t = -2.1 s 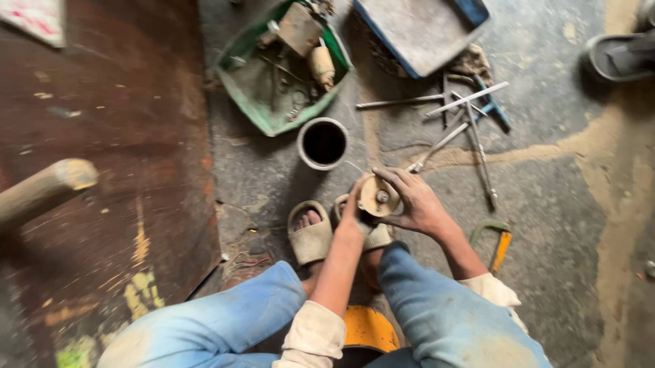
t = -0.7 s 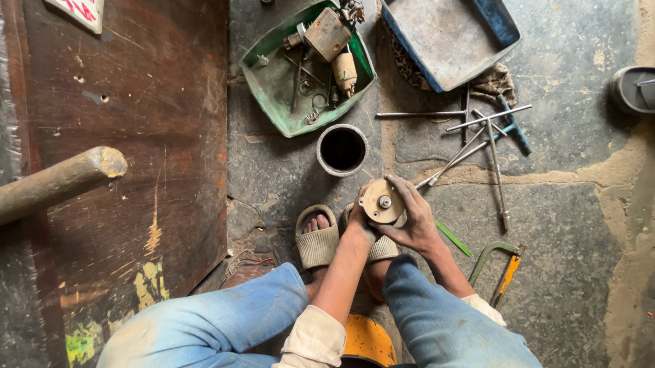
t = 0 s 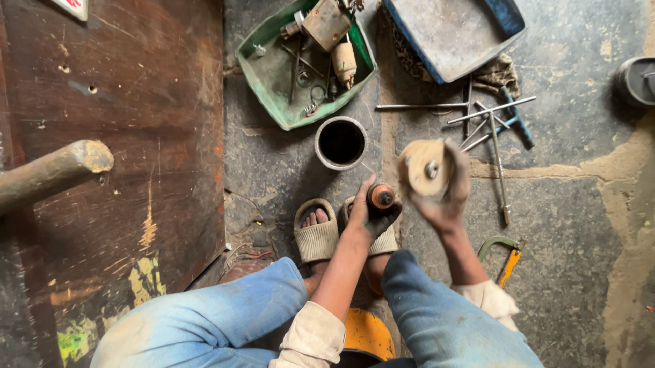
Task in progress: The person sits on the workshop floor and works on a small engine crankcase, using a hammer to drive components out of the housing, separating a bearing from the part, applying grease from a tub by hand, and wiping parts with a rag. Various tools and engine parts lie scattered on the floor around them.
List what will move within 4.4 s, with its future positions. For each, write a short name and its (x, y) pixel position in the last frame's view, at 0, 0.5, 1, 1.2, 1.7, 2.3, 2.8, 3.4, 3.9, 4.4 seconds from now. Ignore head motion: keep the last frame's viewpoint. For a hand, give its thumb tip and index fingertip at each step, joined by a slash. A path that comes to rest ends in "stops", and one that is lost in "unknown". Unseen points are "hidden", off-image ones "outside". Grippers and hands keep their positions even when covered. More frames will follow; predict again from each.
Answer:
round tan end plate: (427, 169) (435, 166) (425, 171) (412, 149) (412, 157) stops
motor armature with shaft: (382, 198) (384, 203) (373, 201) (376, 201) (381, 205) (358, 215) (262, 166) (256, 149) stops
hollow steel cylinder: (341, 143) (341, 143) (341, 143) (341, 143) (341, 143) (341, 143) (341, 143) (341, 143) (320, 193) (341, 227)
tan cast metal housing: hidden hidden hidden hidden hidden (302, 63) (302, 63) (269, 74) (280, 116) (288, 240)
left hand: (372, 174)/(387, 183) (372, 180)/(385, 190) (363, 181)/(376, 192) (365, 180)/(377, 190) (371, 184)/(382, 195) (351, 201)/(349, 210) (284, 176)/(253, 171) (284, 78)/(237, 61) (269, 156)/(248, 130) outside/(198, 266)
right hand: (400, 178)/(446, 141) (409, 186)/(455, 150) (405, 191)/(439, 158) (398, 165)/(408, 143) (449, 123)/(444, 119) (481, 67)/(496, 69) (424, 111)/(424, 111) (337, 184)/(361, 123) (321, 212)/(329, 155) (356, 234)/(330, 195)

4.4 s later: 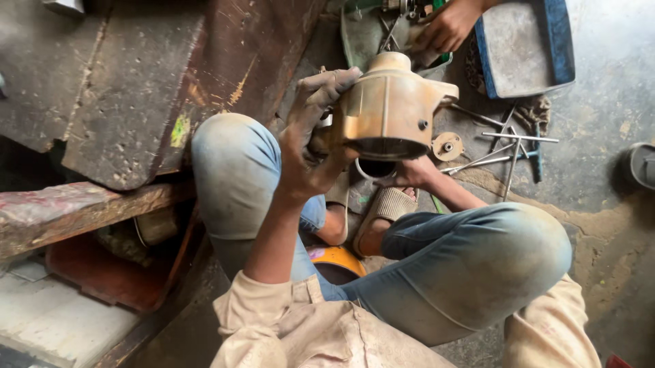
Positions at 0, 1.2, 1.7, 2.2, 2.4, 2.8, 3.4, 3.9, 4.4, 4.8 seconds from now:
tan cast metal housing: (387, 110) (371, 112) (316, 105) (312, 113) (326, 124) (337, 122) (329, 141) (345, 125) (359, 130) (341, 125)
left hand: (360, 153)/(345, 81) (321, 97)/(369, 98) (266, 83)/(297, 93) (269, 93)/(305, 86) (287, 97)/(325, 94) (282, 94)/(335, 97) (271, 100)/(349, 100) (287, 98)/(355, 106) (300, 103)/(369, 110) (292, 96)/(349, 105)
right hand: (380, 186)/(373, 144) (455, 230)/(454, 188) (509, 303)/(556, 282) outside/(571, 360) outside/(648, 363) (495, 258)/(527, 225) (469, 253)/(499, 220) (462, 255)/(489, 222) (516, 224)/(540, 183) (391, 131)/(374, 114)

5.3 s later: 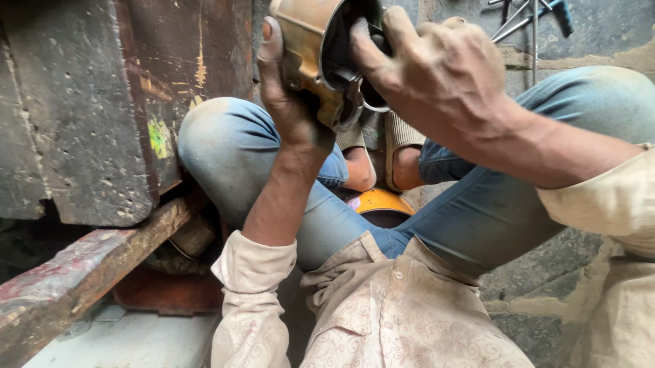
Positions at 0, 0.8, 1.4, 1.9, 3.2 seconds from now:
tan cast metal housing: (322, 51) (307, 72) (303, 73) (317, 73) (309, 88)
left hand: (264, 36)/(310, 10) (262, 62)/(274, 34) (287, 75)/(248, 43) (277, 51)/(291, 32) (342, 93)/(287, 72)
right hand: (383, 56)/(364, 20) (391, 41)/(368, 25) (366, 95)/(347, 57) (416, 48)/(389, 37) (377, 77)/(348, 55)

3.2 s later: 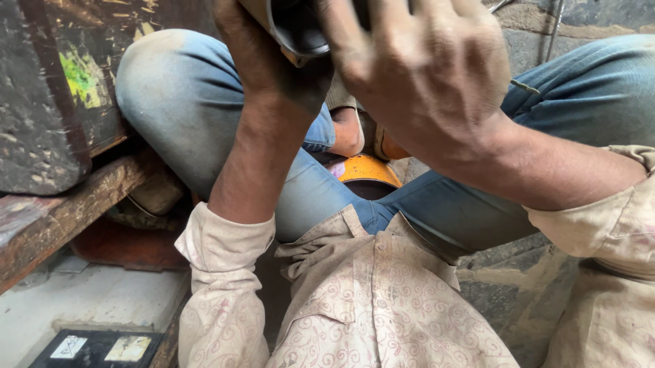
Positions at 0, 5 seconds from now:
tan cast metal housing: (292, 26) (224, 32)
left hand: (333, 36)/outside (277, 14)/outside
right hand: (380, 13)/outside (537, 20)/(521, 39)

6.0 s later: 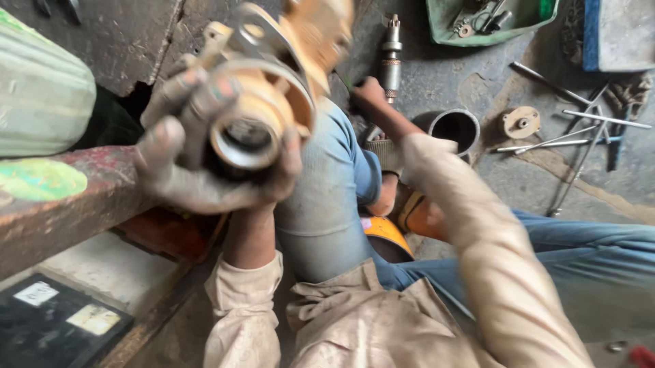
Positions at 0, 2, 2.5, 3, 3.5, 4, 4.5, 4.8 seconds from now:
tan cast metal housing: (268, 92) (467, 134) stops
wooden-handled hammer: hidden hidden (633, 149) (526, 132) (498, 137) (509, 147) (543, 156) (538, 157)
steel punch rod: hidden hidden (484, 135) (449, 128) (455, 119) (446, 140) stops

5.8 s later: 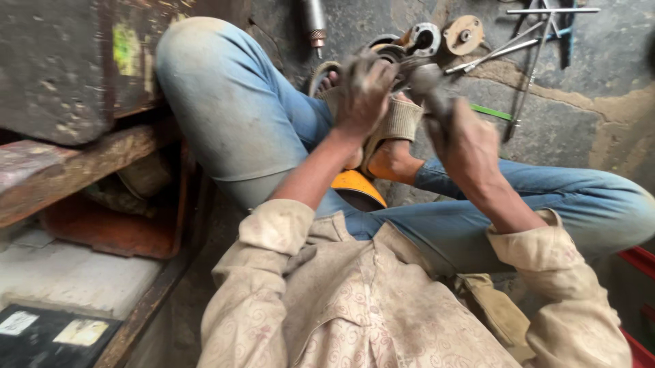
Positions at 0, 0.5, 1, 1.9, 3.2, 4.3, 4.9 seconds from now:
wooden-handled hammer: (438, 100) (461, 87) (449, 94) (434, 98) (459, 92) (448, 93) (441, 98)
steel punch rod: (385, 74) (387, 73) (390, 74) hidden (380, 59) (383, 71) hidden
left hand: (384, 81)/(390, 64) (382, 71)/(387, 60) (383, 77)/(392, 60) (381, 80)/(389, 59) (377, 59)/(371, 47) (382, 71)/(385, 60) (384, 79)/(384, 62)
right hand: (436, 117)/(459, 109) (451, 106)/(470, 100) (437, 113)/(458, 101) (426, 123)/(445, 105) (449, 107)/(463, 114) (439, 111)/(454, 110) (431, 130)/(445, 119)

